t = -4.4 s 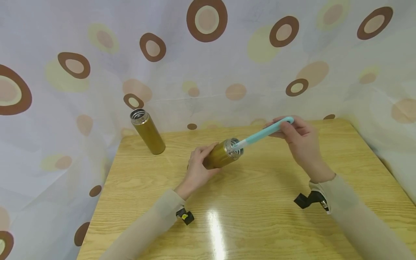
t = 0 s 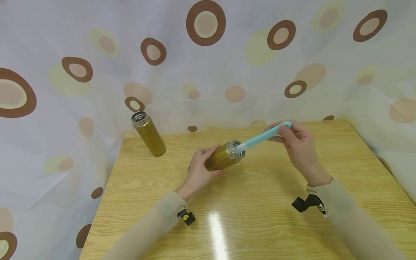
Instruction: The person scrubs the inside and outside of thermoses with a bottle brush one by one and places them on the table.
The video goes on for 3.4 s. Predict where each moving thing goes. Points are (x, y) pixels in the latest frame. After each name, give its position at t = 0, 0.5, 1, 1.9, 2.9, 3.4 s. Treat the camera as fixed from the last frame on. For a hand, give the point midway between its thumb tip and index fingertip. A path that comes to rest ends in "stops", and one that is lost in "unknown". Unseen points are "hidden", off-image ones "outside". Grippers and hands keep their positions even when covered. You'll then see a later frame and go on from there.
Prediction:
right hand: (277, 128) (272, 130) (274, 129) (266, 136) (268, 135) unknown

